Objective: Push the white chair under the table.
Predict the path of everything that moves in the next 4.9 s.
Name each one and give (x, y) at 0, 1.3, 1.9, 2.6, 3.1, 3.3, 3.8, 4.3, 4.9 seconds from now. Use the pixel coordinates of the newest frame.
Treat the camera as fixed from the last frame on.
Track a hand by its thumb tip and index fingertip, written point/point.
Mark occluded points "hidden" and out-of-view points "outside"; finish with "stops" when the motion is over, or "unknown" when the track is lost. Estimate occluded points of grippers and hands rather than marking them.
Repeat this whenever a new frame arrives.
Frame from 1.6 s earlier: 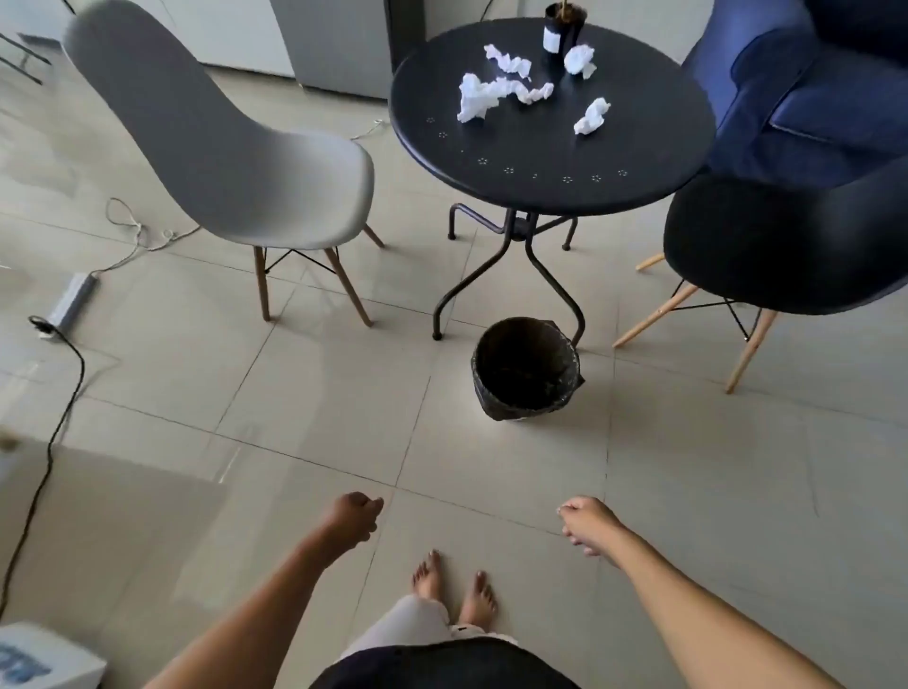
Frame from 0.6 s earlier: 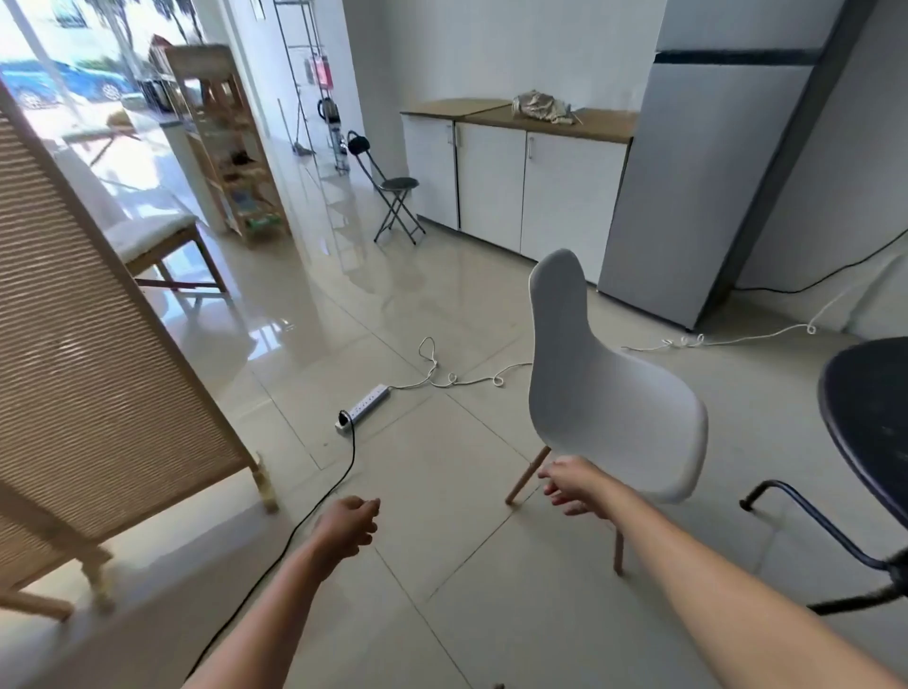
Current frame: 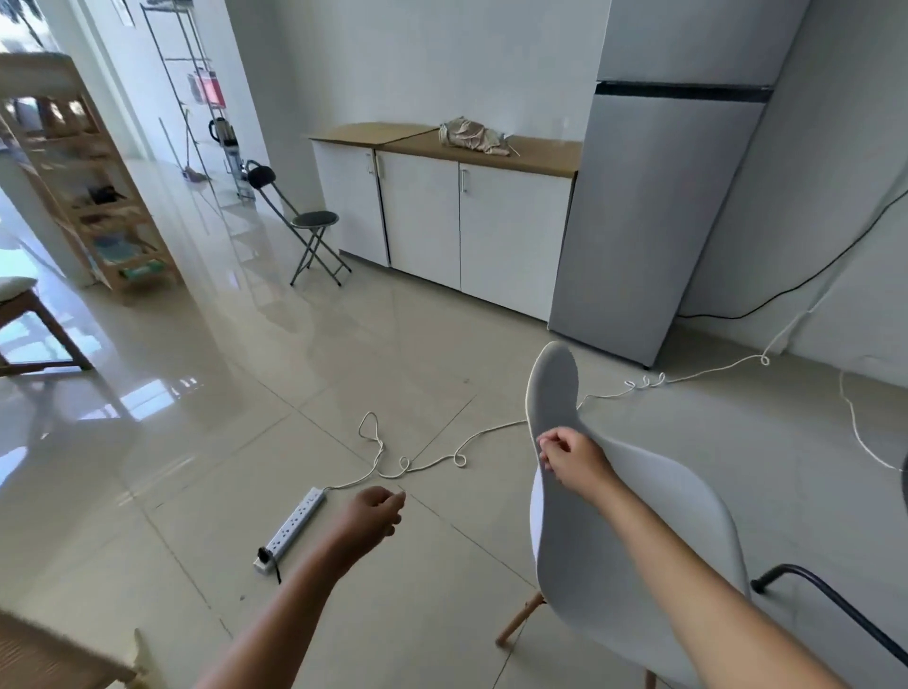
white chair: (617, 533) (617, 533) (617, 533) (599, 511) (642, 527) (681, 538) (764, 561) (818, 586) (819, 588)
left hand: (402, 497)/(403, 514) (628, 372)/(622, 379) (577, 363)/(599, 376) (516, 359)/(548, 366) (569, 375)/(604, 381) (610, 382)/(647, 390) (702, 392)/(743, 411) (768, 415)/(827, 424) (767, 416)/(822, 422)
right hand: (544, 444)/(537, 451) (658, 413)/(650, 410) (558, 397)/(583, 415) (507, 371)/(530, 405) (559, 393)/(586, 414) (599, 406)/(638, 413) (699, 420)/(751, 429) (769, 441)/(832, 453) (762, 438)/(821, 452)

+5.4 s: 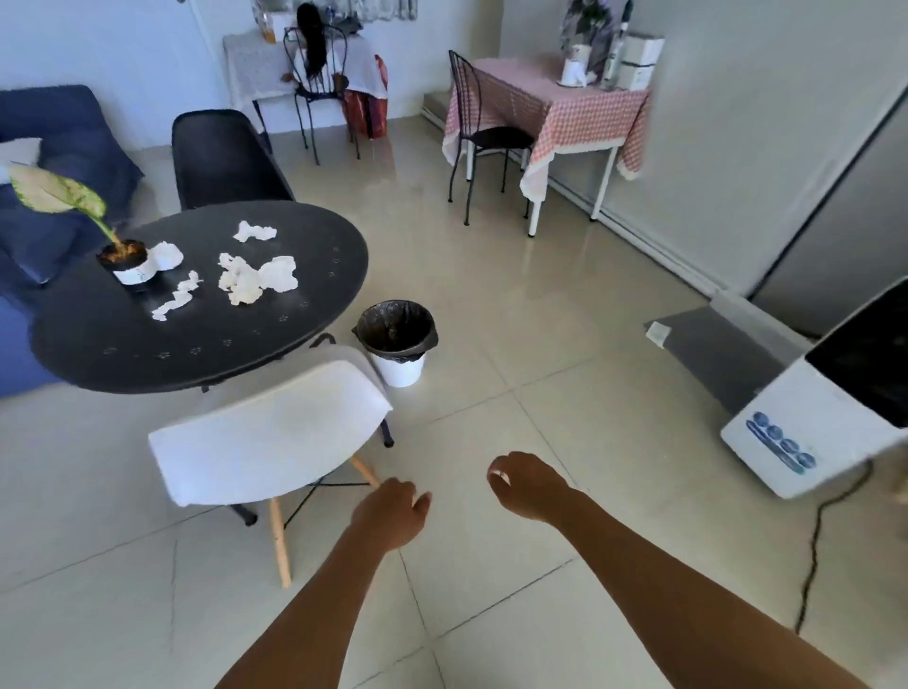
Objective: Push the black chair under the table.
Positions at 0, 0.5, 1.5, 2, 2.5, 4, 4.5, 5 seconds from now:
left hand: (427, 493)/(412, 499) (583, 506)/(565, 525) (530, 290)/(534, 296) (501, 212)/(506, 218) (430, 162)/(437, 165) (248, 129)/(257, 131) (235, 144)/(241, 143) (247, 131)/(248, 131)
right hand: (493, 474)/(489, 473) (728, 545)/(720, 551) (639, 289)/(638, 292) (572, 193)/(574, 190) (486, 145)/(487, 144) (255, 113)/(257, 113) (200, 129)/(203, 132) (155, 128)/(162, 135)

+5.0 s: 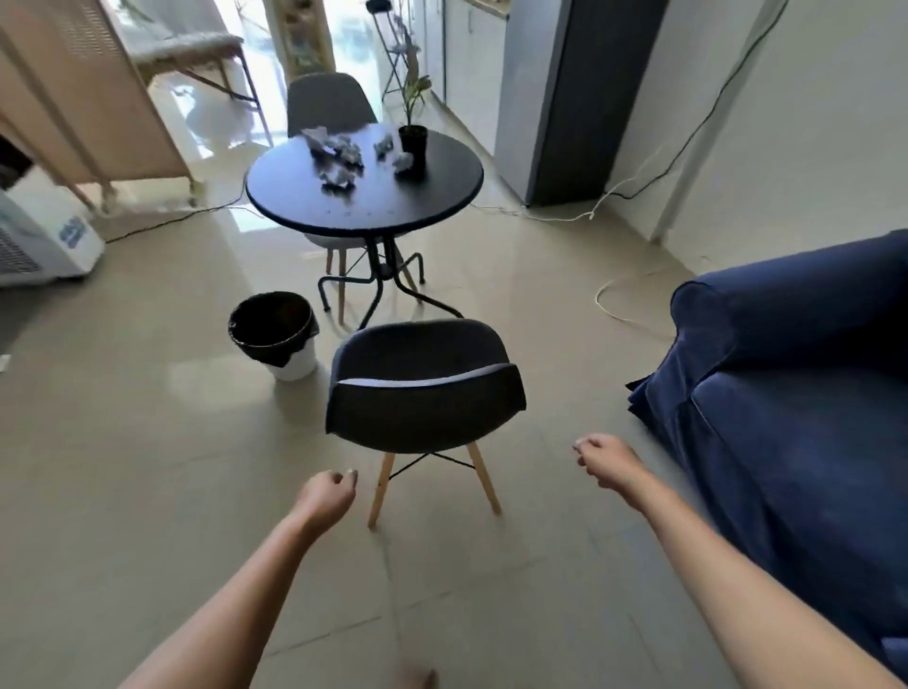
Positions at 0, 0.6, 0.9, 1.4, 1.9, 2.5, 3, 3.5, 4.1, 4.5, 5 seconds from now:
black chair with wooden legs: (424, 391) (423, 390) (422, 390) (433, 382) (441, 362) (424, 327) (413, 309) (412, 303) (411, 299) (404, 300) (404, 300)
left hand: (354, 468)/(353, 499) (398, 385)/(385, 343) (401, 389)/(394, 350) (435, 370)/(428, 336) (475, 328)/(462, 302) (442, 269)/(432, 250) (420, 242)/(412, 226) (420, 232)/(413, 216) (426, 262)/(414, 252) (452, 373)/(441, 391) (326, 537)/(317, 575)
right hand: (581, 444)/(575, 461) (458, 392)/(457, 346) (448, 401)/(452, 357) (479, 380)/(483, 336) (514, 335)/(509, 296) (476, 274)/(470, 246) (451, 249)/(447, 224) (449, 241)/(446, 214) (466, 266)/(460, 248) (503, 364)/(505, 369) (428, 457)/(445, 472)

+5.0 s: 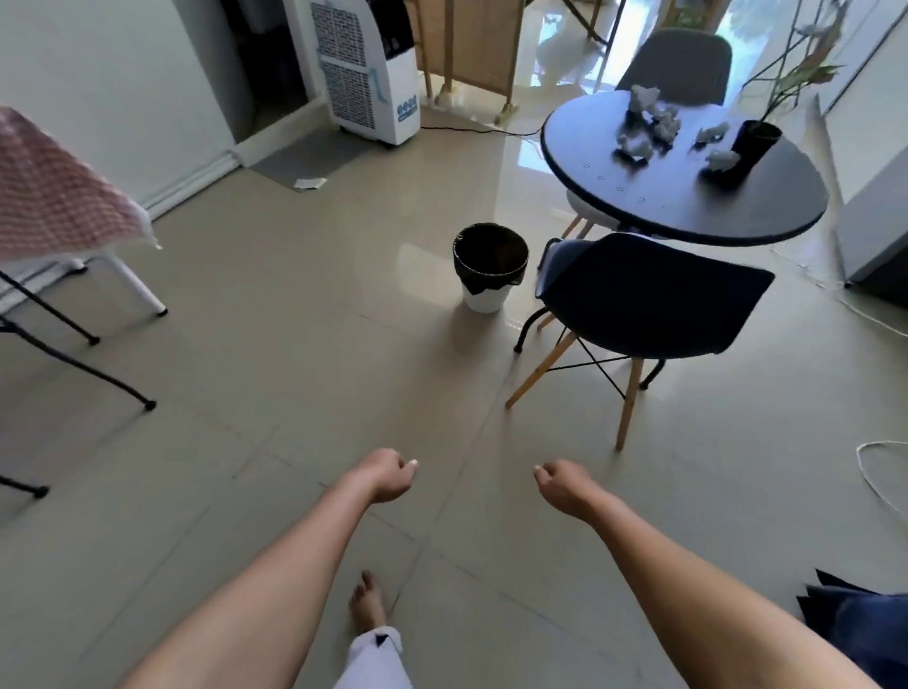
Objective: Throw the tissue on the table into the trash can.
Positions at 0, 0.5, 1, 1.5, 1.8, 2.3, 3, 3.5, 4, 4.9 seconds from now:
large crumpled white tissue: (644, 101) (644, 101) (644, 101) (644, 101) (644, 101) (644, 101) (644, 101) (668, 111) (662, 130) (580, 136)
twisted white tissue: (667, 128) (667, 128) (667, 128) (667, 128) (667, 128) (667, 128) (667, 128) (680, 133) (668, 152) (539, 151)
left hand: (413, 460)/(389, 481) (258, 372)/(249, 395) (289, 224)/(277, 237) (354, 128)/(343, 136) (422, 103)/(413, 115) (522, 92)/(510, 99) (631, 73)/(644, 78) (641, 102)/(674, 109) (654, 107)/(664, 116) (589, 92)/(585, 100)
right hand: (537, 468)/(543, 494) (405, 354)/(403, 368) (407, 228)/(404, 233) (432, 147)/(426, 142) (472, 131)/(469, 139) (533, 118)/(527, 118) (624, 102)/(615, 115) (669, 123)/(694, 114) (664, 126)/(662, 125) (541, 101)/(553, 109)

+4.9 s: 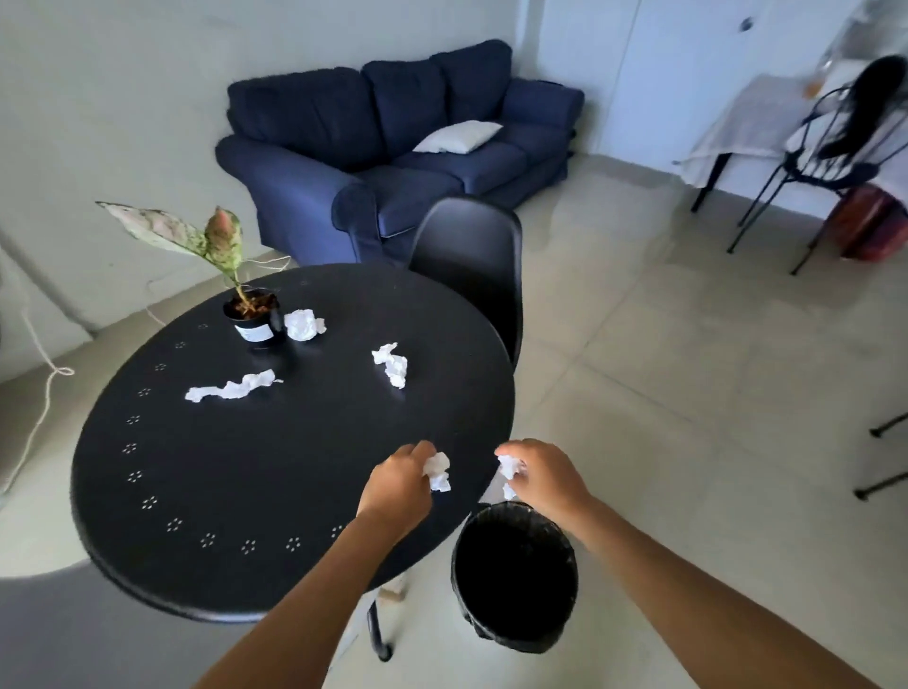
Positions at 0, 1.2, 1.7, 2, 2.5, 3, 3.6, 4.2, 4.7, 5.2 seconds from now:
large crumpled white tissue: (436, 470) (492, 588) (487, 568) stops
twisted white tissue: (509, 472) (495, 559) (495, 559) (495, 559) (495, 559) hidden hidden hidden hidden hidden
long thin white tissue: (233, 386) (233, 386) (233, 386) (233, 386) (233, 386) (231, 385) (261, 394) (243, 388) (265, 383) (407, 364)
small crumpled white tissue: (390, 365) (390, 365) (390, 365) (390, 365) (390, 365) (390, 365) (374, 359) (309, 299) (314, 329) (466, 342)
balled-up white tissue: (304, 325) (304, 325) (304, 325) (304, 325) (304, 325) (304, 325) (304, 325) (295, 325) (304, 330) (456, 339)
left hand: (421, 475)/(437, 457) (511, 578)/(506, 565) (522, 580)/(513, 555) (553, 546)/(546, 518) (474, 440)/(468, 427) (268, 384)/(252, 366) (246, 386)/(248, 385) (220, 379)/(222, 372) (243, 374)/(248, 367) (402, 361)/(407, 356)
right hand: (523, 475)/(503, 454) (556, 623)/(551, 596) (565, 603)/(559, 579) (593, 541)/(586, 513) (519, 413)/(510, 393) (394, 376)/(373, 336) (374, 359)/(367, 357) (294, 306)/(303, 300) (310, 336)/(312, 327) (469, 353)/(475, 344)

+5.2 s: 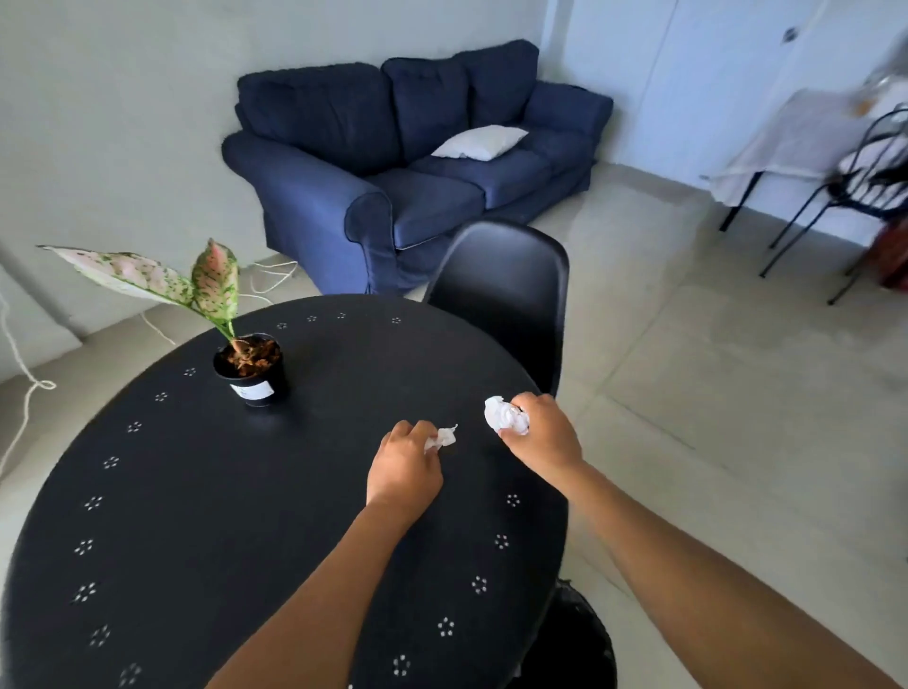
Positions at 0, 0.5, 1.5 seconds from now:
long thin white tissue: (440, 439) (591, 627) (518, 668)
small crumpled white tissue: (516, 420) (706, 674) (554, 666)
balled-up white tissue: (504, 415) (691, 664) (556, 661)
left hand: (438, 448)/(444, 438) (607, 643)/(606, 628) (537, 673)/(529, 648)
right hand: (520, 436)/(526, 422) (699, 688)/(705, 660) outside

